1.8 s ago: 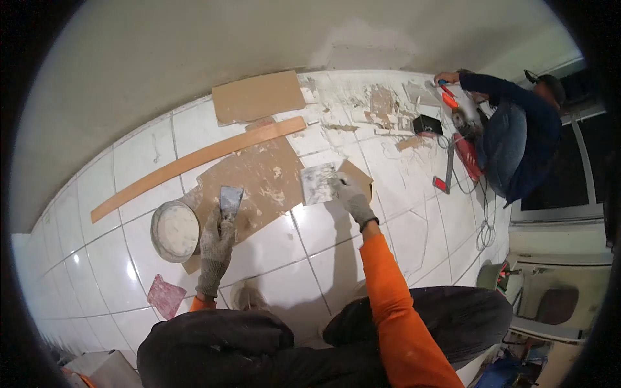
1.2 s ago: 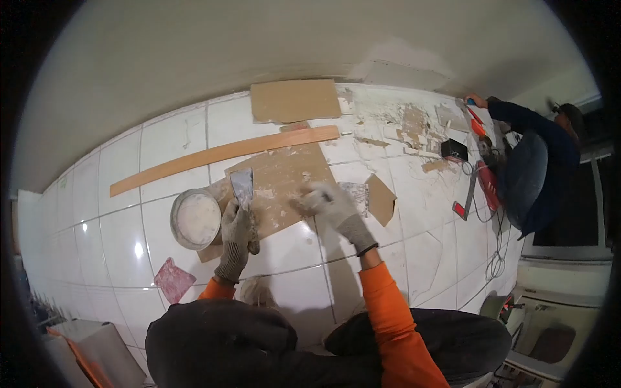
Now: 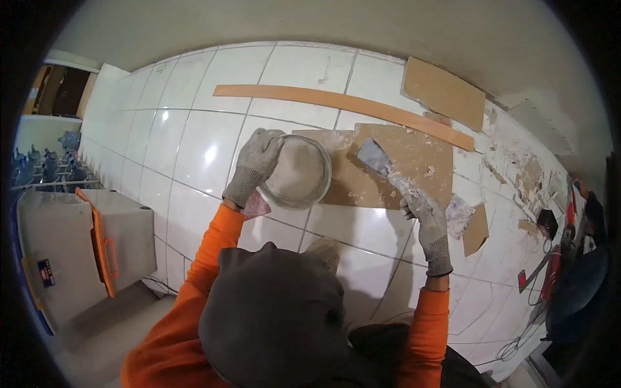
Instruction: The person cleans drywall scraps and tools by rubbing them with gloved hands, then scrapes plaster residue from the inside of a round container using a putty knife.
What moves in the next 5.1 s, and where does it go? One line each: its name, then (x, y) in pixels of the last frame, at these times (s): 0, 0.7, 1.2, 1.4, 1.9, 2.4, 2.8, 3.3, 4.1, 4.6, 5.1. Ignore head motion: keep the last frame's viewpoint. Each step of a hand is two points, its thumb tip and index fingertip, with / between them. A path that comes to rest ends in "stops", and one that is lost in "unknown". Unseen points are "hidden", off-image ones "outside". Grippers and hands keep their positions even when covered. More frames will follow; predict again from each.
putty knife with handle: (393, 176) (380, 202) (376, 201) (369, 201) (365, 212) (370, 207) (362, 221) (374, 227) (363, 228) (361, 221) (353, 214)
round plaster container: (295, 172) (329, 220) (337, 215) (337, 215) (339, 215) (337, 215) stops
left hand: (283, 142)/(283, 135) (347, 191)/(346, 187) (363, 183)/(358, 190) (364, 186)/(359, 190) (367, 191)/(359, 188) (361, 187)/(356, 189) (359, 184)/(357, 184) (333, 179)/(337, 175) (327, 179)/(332, 180) stops
right hand: (410, 203)/(404, 193) (393, 207)/(395, 195) (393, 198)/(397, 188) (382, 195)/(390, 188) (377, 207)/(381, 200) (381, 205)/(381, 207) (378, 223)/(382, 217) (389, 238)/(398, 230) (376, 238)/(379, 240) (376, 231)/(382, 233) (369, 218)/(373, 212)

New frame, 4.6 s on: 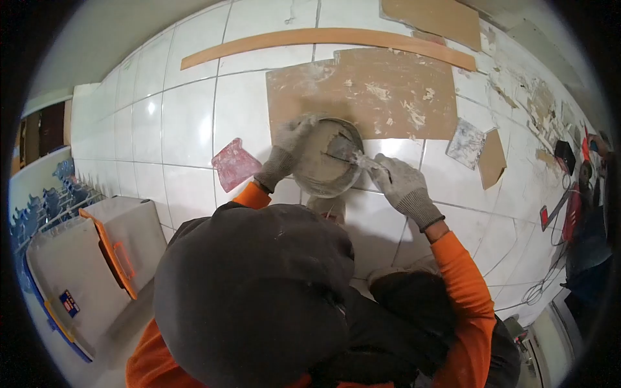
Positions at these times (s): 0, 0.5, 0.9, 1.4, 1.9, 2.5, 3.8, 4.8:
putty knife with handle: (359, 159) (348, 152) (347, 149) (363, 153) (353, 133) (374, 133) (374, 166) (369, 169)
round plaster container: (326, 157) (326, 157) (325, 157) (329, 157) (330, 158) (334, 159) (338, 161) (340, 160)
left hand: (314, 118)/(322, 120) (311, 114)/(321, 119) (308, 119)/(317, 120) (315, 118)/(325, 120) (315, 118)/(326, 122) (327, 115)/(333, 123) (341, 121)/(339, 126) (344, 123)/(339, 128)
right hand: (378, 168)/(385, 169) (367, 154)/(372, 147) (367, 154)/(371, 144) (376, 156)/(381, 153) (369, 134)/(380, 127) (392, 134)/(398, 119) (391, 169)/(394, 152) (381, 171)/(391, 163)

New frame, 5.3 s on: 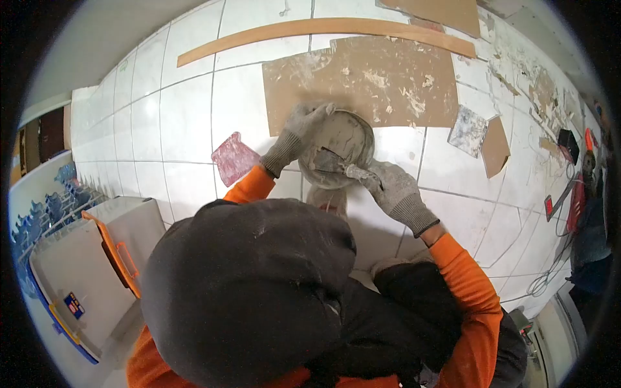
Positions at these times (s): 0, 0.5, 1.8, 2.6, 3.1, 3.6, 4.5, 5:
putty knife with handle: (351, 171) (350, 161) (362, 149) (409, 98) (336, 105) (339, 108) (427, 97) (374, 106)
round plaster container: (336, 148) (326, 148) (331, 151) (275, 87) (307, 76) (315, 84) (285, 103) (281, 103)
left hand: (333, 106)/(337, 112) (308, 107)/(318, 108) (315, 110)/(325, 112) (225, 81)/(237, 68) (242, 75)/(253, 61) (250, 70)/(266, 58) (247, 87)/(255, 92) (376, 108)/(384, 111)
right hand: (366, 180)/(371, 164) (369, 169)/(374, 166) (379, 153)/(387, 158) (430, 121)/(418, 115) (353, 123)/(352, 126) (355, 118)/(363, 125) (430, 113)/(416, 116) (374, 137)/(375, 128)

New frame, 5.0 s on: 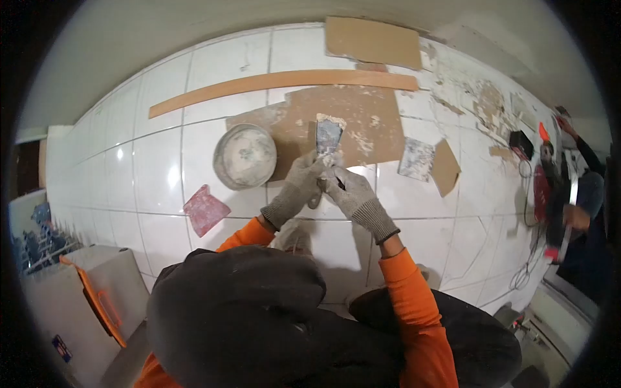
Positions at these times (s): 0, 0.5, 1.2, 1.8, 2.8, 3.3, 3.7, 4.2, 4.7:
putty knife with handle: (325, 153) (321, 152) (320, 149) (340, 166) (309, 159) (313, 146) (314, 128) (328, 160) (305, 154)
square metal scraper plate: (416, 159) (418, 156) (391, 146) (360, 141) (408, 149) (382, 132) (316, 154) (380, 128) (414, 162)
left hand: (327, 155)/(335, 156) (322, 152)/(332, 154) (320, 148)/(332, 152) (344, 174)/(345, 176) (313, 164)/(316, 172) (312, 154)/(318, 146) (320, 160)/(311, 142) (330, 172)/(321, 155) (309, 165)/(307, 156)
right hand: (328, 181)/(328, 172) (410, 165)/(440, 154) (393, 156)/(394, 143) (359, 146)/(360, 126) (418, 151)/(418, 158) (397, 143)/(396, 130) (330, 176)/(321, 150) (380, 137)/(384, 122) (433, 160)/(432, 161)

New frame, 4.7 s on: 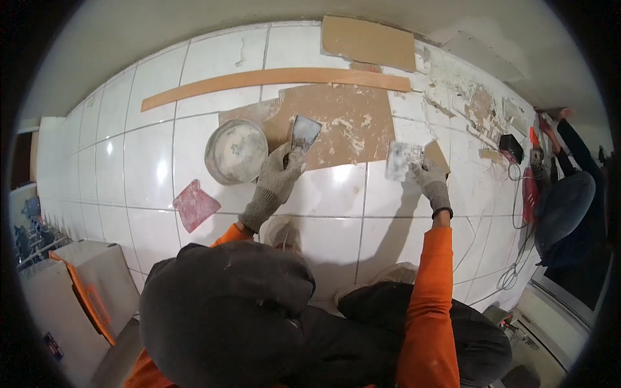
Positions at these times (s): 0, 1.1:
putty knife with handle: (297, 150) (317, 156)
left hand: (301, 161)/(298, 153) (223, 184)/(222, 176)
right hand: (423, 161)/(422, 161) (314, 173)/(316, 169)

